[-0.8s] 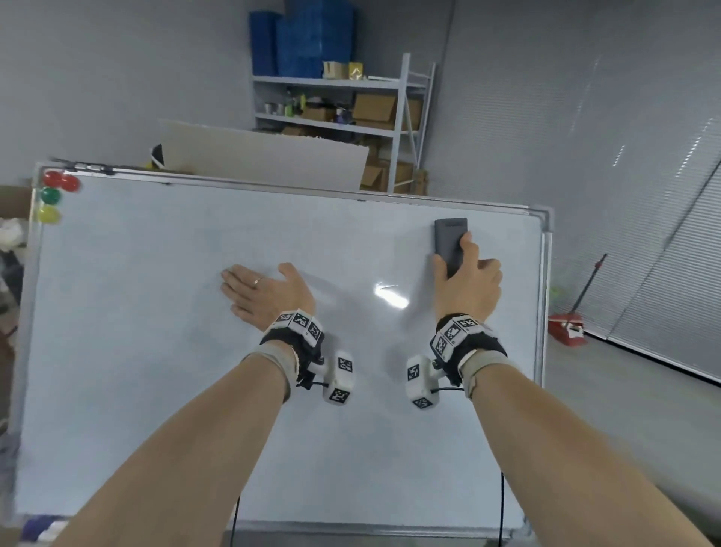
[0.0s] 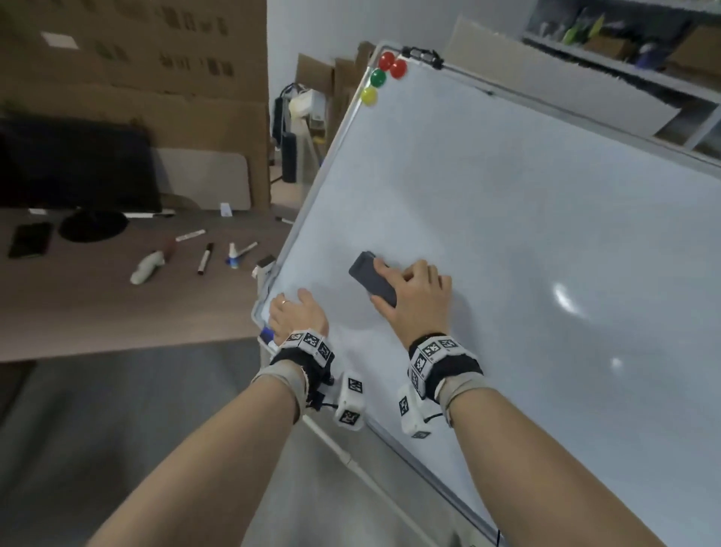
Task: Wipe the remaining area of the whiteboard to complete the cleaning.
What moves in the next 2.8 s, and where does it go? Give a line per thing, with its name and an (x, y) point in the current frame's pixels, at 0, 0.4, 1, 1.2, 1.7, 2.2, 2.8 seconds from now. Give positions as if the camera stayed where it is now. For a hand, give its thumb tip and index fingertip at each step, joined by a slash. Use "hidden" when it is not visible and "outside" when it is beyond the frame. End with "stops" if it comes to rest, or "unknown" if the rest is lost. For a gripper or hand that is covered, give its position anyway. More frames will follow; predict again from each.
dark gray whiteboard eraser: (374, 277) (358, 249) (327, 280) (370, 284) (559, 337) (538, 399) (361, 407)
left hand: (298, 291)/(278, 294) (284, 295)/(261, 292) (274, 293)/(275, 286) (310, 288)/(298, 279) (441, 312)/(398, 291) (413, 334)/(380, 316) (294, 338)/(280, 326)
right hand: (374, 301)/(380, 266) (360, 268)/(365, 235) (333, 296)/(326, 265) (378, 299)/(375, 268) (559, 361)/(590, 332) (531, 422)/(562, 401) (359, 419)/(373, 396)

